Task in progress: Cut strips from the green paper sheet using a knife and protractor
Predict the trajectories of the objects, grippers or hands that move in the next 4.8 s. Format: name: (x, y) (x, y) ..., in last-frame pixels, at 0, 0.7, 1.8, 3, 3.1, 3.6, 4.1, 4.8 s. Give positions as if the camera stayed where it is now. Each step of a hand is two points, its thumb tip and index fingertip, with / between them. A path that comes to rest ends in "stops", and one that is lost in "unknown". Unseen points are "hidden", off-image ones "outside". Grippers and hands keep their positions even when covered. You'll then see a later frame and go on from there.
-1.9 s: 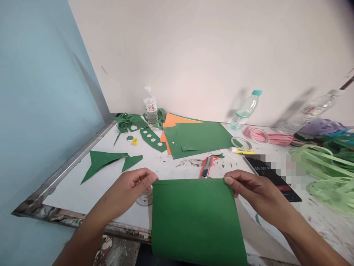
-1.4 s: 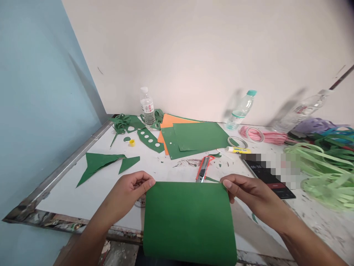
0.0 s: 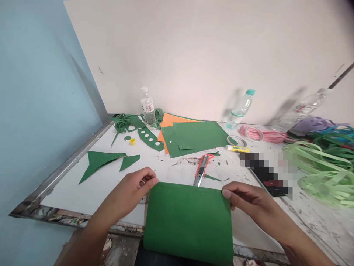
large green paper sheet: (189, 220) (179, 228) (127, 201) (147, 151) stops
clear plastic protractor: (143, 199) hidden hidden (148, 181) (162, 169) (185, 134) (181, 132) (181, 129)
left hand: (159, 179)/(157, 185) (170, 190)/(172, 202) (161, 145)/(159, 150) (177, 137)/(177, 131) (177, 143)/(177, 134) (181, 149)/(178, 136) (183, 162)/(183, 155) (183, 164)/(184, 155)
right hand: (221, 191)/(223, 201) (212, 202)/(212, 208) (176, 191)/(177, 207) (159, 187)/(152, 180) (173, 174)/(163, 168) (189, 132)/(190, 143) (184, 141)/(187, 143) (184, 134)/(186, 136)

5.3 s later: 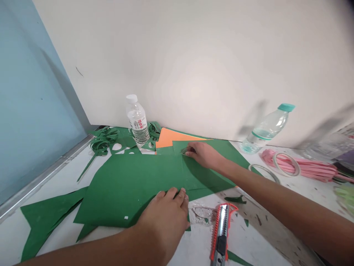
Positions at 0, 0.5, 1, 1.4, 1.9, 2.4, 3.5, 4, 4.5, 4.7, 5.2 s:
large green paper sheet: (136, 189) (138, 185) (139, 178) (140, 177) (139, 179) (139, 178) (143, 179) (143, 177) (145, 181) stops
clear plastic protractor: (186, 152) (186, 152) (186, 158) (191, 172) (198, 176) (192, 186) (183, 153) (177, 141) (188, 145) (184, 152) (184, 151)
left hand: (188, 223)/(189, 199) (184, 205)/(187, 187) (174, 163)/(177, 162) (182, 160)/(177, 155) (181, 160)/(177, 156) (179, 159)/(176, 156) (192, 205)/(190, 180) (190, 205)/(193, 184) (175, 159)/(175, 159) (178, 169)/(176, 161) (177, 164)/(178, 153)
right hand: (187, 152)/(189, 153) (186, 153)/(188, 153) (189, 157)/(185, 161) (195, 172)/(191, 179) (205, 175)/(199, 180) (197, 187)/(191, 193) (180, 153)/(180, 152) (175, 143)/(174, 138) (186, 146)/(183, 148) (184, 150)/(183, 152) (185, 151)/(182, 154)

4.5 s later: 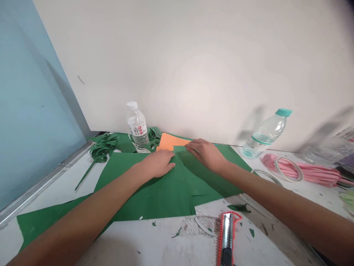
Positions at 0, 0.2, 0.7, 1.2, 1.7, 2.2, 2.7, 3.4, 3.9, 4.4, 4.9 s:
large green paper sheet: (145, 188) (146, 187) (145, 185) (141, 184) (143, 185) (159, 209) hidden hidden hidden hidden hidden
clear plastic protractor: (188, 149) (184, 157) (184, 156) (195, 192) (244, 210) outside outside hidden outside outside outside
left hand: (176, 164)/(175, 164) (179, 174)/(176, 166) (177, 169)/(178, 157) (176, 168)/(177, 156) (185, 179)/(190, 176) (200, 163)/(195, 166) unknown
right hand: (186, 150)/(183, 153) (184, 155)/(183, 157) (185, 156)/(183, 159) (199, 195)/(192, 198) (255, 212)/(238, 198) outside unknown

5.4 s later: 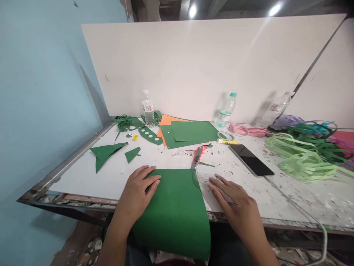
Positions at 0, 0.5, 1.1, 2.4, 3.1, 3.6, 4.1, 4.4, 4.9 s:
large green paper sheet: (173, 211) (173, 204) (171, 202) (171, 199) (169, 199) (168, 199) (166, 200) (166, 202) (169, 206)
clear plastic protractor: (202, 182) (201, 179) (193, 175) (184, 170) (175, 174) (161, 175) (138, 178) (139, 177) (151, 184)
left hand: (156, 180)/(161, 177) (158, 181)/(163, 178) (157, 182)/(163, 179) (174, 204)/(181, 188) (177, 205)/(181, 196) (174, 201)/(178, 203) (172, 208)/(180, 201) (176, 220)/(186, 201) (169, 217)/(176, 212)
right hand: (214, 190)/(210, 182) (212, 190)/(205, 181) (204, 181)/(197, 176) (191, 171)/(189, 164) (183, 188)/(178, 178) (166, 202)/(161, 180) (145, 196)/(141, 185) (145, 194)/(142, 188) (163, 201)/(157, 191)

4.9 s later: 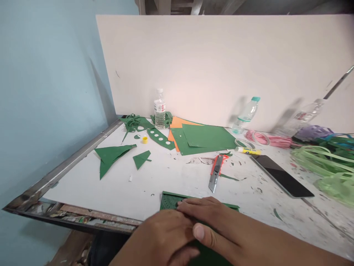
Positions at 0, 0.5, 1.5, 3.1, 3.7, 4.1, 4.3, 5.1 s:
large green paper sheet: (198, 238) (196, 237) (199, 235) (207, 232) (202, 230) (204, 226) stops
clear plastic protractor: (171, 202) (177, 201) hidden (197, 201) (177, 202) (178, 202) (178, 202) (180, 207)
red utility knife: (216, 171) (216, 171) (216, 171) (216, 171) (216, 171) (218, 172) (222, 165) (203, 191)
left hand: (197, 253)/(207, 246) (170, 229)/(173, 221) (173, 229)/(181, 228) (176, 231)/(187, 237) (173, 220)/(181, 208) (173, 216)/(180, 204) (175, 214)/(180, 205) (176, 224)/(182, 213)
right hand: (194, 234)/(179, 212) (186, 218)/(181, 221) (185, 202)/(184, 209) (215, 206)/(221, 217) (212, 180)/(202, 183) (219, 175)/(213, 175) (220, 168)/(218, 165) (195, 196)/(208, 198)

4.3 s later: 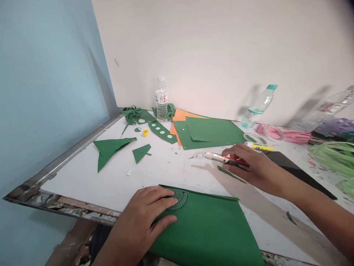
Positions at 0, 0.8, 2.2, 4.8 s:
red utility knife: (228, 160) (203, 187) (197, 179) (198, 191)
left hand: (172, 212)/(179, 202) (174, 223)/(180, 211) (175, 225)/(182, 209) (178, 223)/(184, 205)
right hand: (225, 165)/(223, 161) (196, 194)/(210, 196) (196, 184)/(190, 181) (203, 198)/(197, 205)

